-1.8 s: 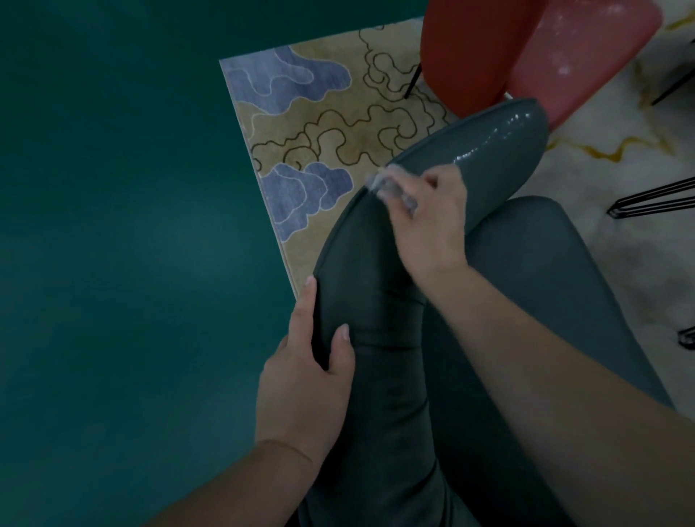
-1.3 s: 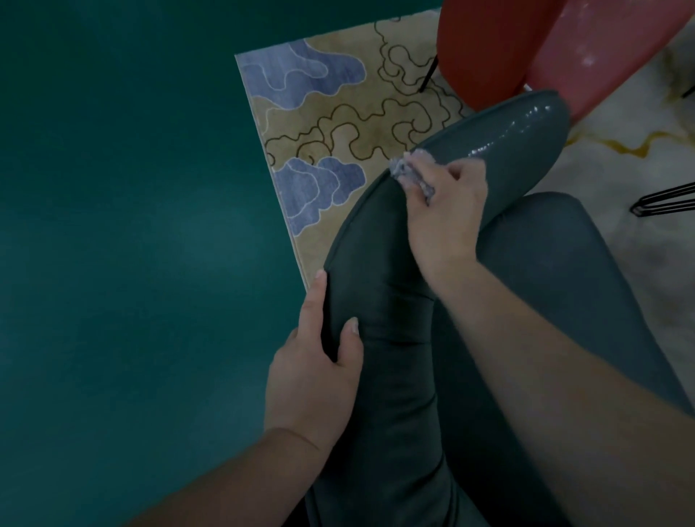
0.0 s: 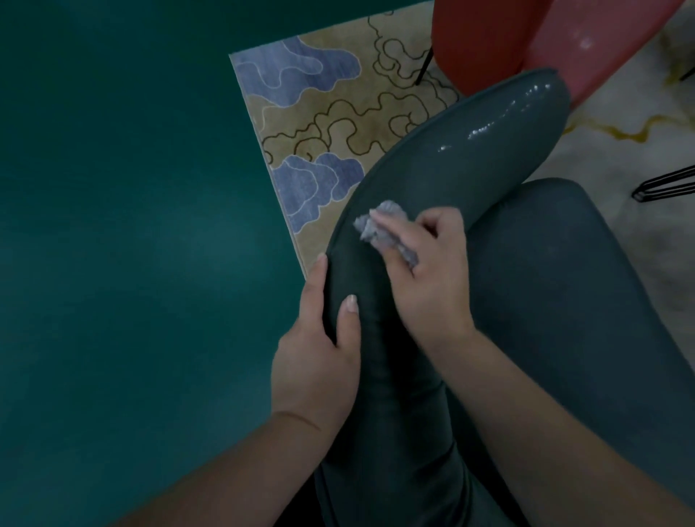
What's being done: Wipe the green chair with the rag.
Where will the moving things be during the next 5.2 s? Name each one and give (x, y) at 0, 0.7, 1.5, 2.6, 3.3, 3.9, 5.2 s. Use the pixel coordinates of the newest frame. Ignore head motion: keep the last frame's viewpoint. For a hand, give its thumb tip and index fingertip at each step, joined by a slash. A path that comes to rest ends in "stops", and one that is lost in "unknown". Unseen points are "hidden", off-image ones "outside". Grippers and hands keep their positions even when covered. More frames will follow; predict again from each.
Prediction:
small grey rag: (382, 228) (483, 162) (433, 135) (442, 129) (418, 130) (478, 133) (506, 105)
left hand: (355, 305)/(327, 249) (425, 166)/(398, 125) (434, 177)/(402, 133) (432, 190)/(401, 133) (429, 190)/(399, 142) (430, 170)/(406, 115) (489, 131)/(482, 72)
right hand: (380, 233)/(377, 208) (480, 164)/(488, 143) (434, 144)/(429, 121) (452, 135)/(444, 115) (414, 140)/(408, 117) (471, 142)/(483, 107) (504, 113)/(526, 79)

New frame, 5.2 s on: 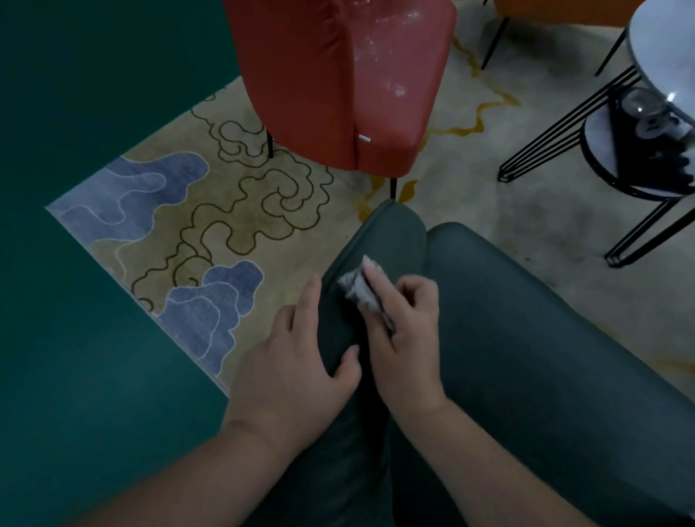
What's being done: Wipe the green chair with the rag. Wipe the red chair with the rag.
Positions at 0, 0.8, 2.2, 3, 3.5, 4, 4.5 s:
small grey rag: (362, 289) (362, 281) (395, 245) (436, 517) outside outside (189, 112)
left hand: (358, 349)/(316, 269) (334, 334)/(312, 274) (317, 323)/(313, 275) (281, 494)/(267, 406) outside outside outside/(19, 100)
right hand: (364, 297)/(369, 254) (364, 292)/(360, 253) (396, 252)/(410, 216) (436, 526)/(431, 470) outside outside/(20, 366) (175, 99)/(212, 76)

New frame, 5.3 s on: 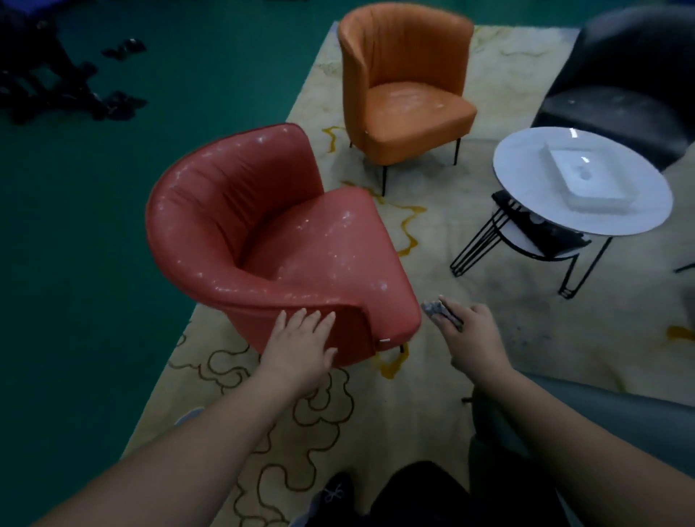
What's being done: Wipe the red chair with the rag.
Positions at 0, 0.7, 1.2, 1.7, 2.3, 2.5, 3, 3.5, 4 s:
small grey rag: (439, 311) (471, 192) (440, 161) (426, 125) (347, 155) (328, 173) (306, 238) (307, 288) (316, 297)
left hand: (336, 342)/(332, 305) (385, 229)/(375, 214) (373, 196)/(360, 187) (385, 177)/(366, 178) (347, 222)/(323, 228) (337, 240)/(314, 249) (339, 283)/(321, 296) (352, 295)/(339, 311) (359, 296)/(348, 310)
right hand: (436, 309)/(439, 294) (470, 191)/(470, 184) (439, 160)/(438, 154) (427, 125)/(420, 121) (350, 155)/(339, 153) (330, 173)/(318, 171) (310, 238)/(296, 240) (310, 285)/(297, 290) (317, 293)/(306, 299)

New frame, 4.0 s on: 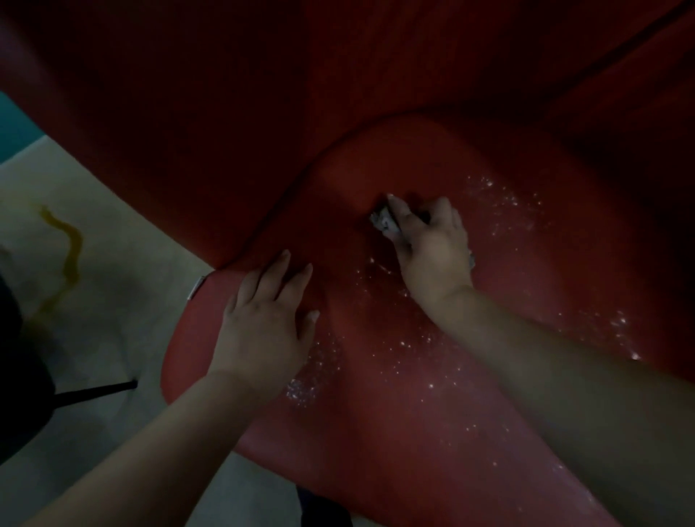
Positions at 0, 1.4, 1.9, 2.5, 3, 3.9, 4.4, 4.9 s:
small grey rag: (387, 222) (319, 329) (335, 336) (303, 360) (330, 351) (431, 313) (434, 337) (480, 350)
left hand: (313, 311)/(305, 262) (258, 354)/(257, 306) (247, 371)/(248, 321) (228, 379)/(237, 329) (238, 383)/(246, 330) (330, 384)/(309, 315) (360, 366)/(344, 304) (379, 370)/(369, 308)
right hand: (394, 231)/(394, 194) (332, 346)/(323, 298) (350, 348)/(333, 304) (315, 374)/(295, 336) (343, 368)/(324, 326) (437, 332)/(434, 292) (446, 354)/(440, 312) (491, 360)/(486, 323)

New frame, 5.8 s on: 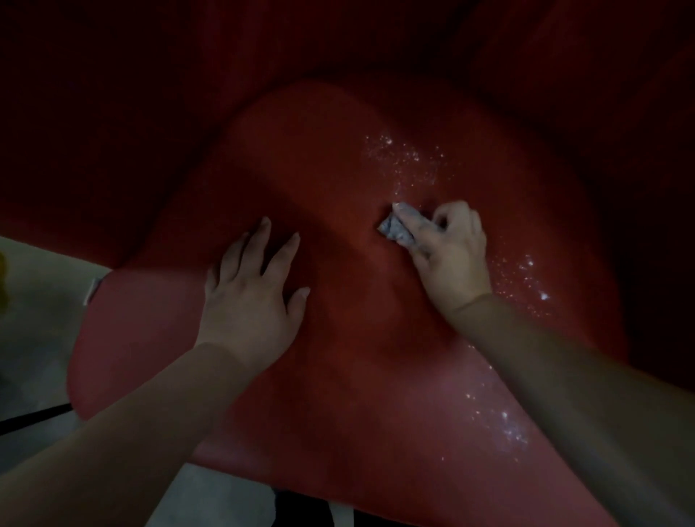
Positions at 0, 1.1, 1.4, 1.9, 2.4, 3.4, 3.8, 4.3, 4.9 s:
small grey rag: (400, 227) (441, 111) (405, 164) (413, 113) (412, 108) (373, 122) (368, 115) (367, 161) (382, 228)
left hand: (305, 288)/(289, 233) (333, 218)/(314, 165) (333, 218)/(317, 166) (331, 217)/(315, 165) (330, 218)/(315, 164) (328, 220)/(316, 169) (328, 222)/(315, 169) (332, 222)/(317, 171) (320, 228)/(311, 180)
right hand: (413, 239)/(403, 200) (448, 107)/(453, 94) (403, 176)/(409, 140) (414, 120)/(436, 82) (407, 112)/(425, 93) (383, 138)/(374, 99) (369, 135)/(365, 96) (371, 184)/(361, 149) (392, 246)/(376, 223)

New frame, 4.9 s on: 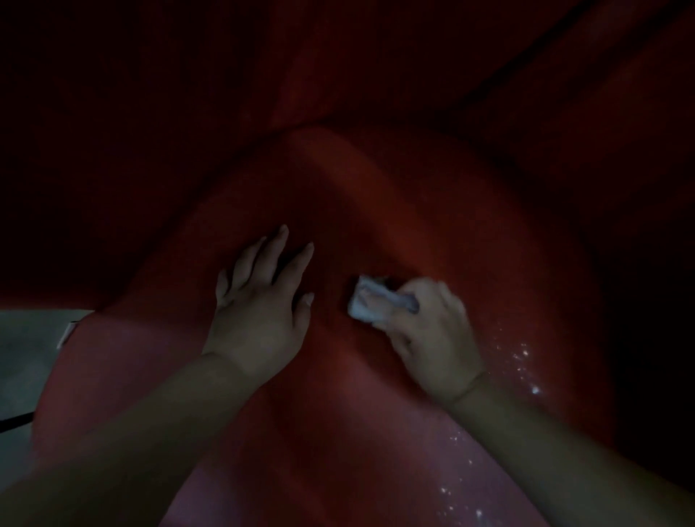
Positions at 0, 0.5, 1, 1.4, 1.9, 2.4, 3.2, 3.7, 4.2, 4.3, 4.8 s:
small grey rag: (374, 301) (395, 238) (348, 276) (288, 305) (201, 301) (210, 342) (382, 412) (385, 525) outside outside (533, 500)
left hand: (309, 295)/(306, 242) (305, 301)/(300, 248) (277, 313)/(262, 257) (228, 342)/(209, 287) (167, 384)/(149, 330) (147, 394)/(127, 342) (284, 415)/(289, 358) (340, 426)/(350, 373) (355, 437)/(366, 387) (357, 439)/(369, 389) (369, 440)/(380, 388)
right hand: (382, 320)/(369, 295) (393, 255)/(394, 229) (348, 302)/(342, 269) (285, 331)/(278, 296) (207, 322)/(200, 293) (205, 366)/(202, 332) (380, 430)/(383, 399) outside/(386, 508) outside outside/(422, 525) (504, 507)/(540, 483)

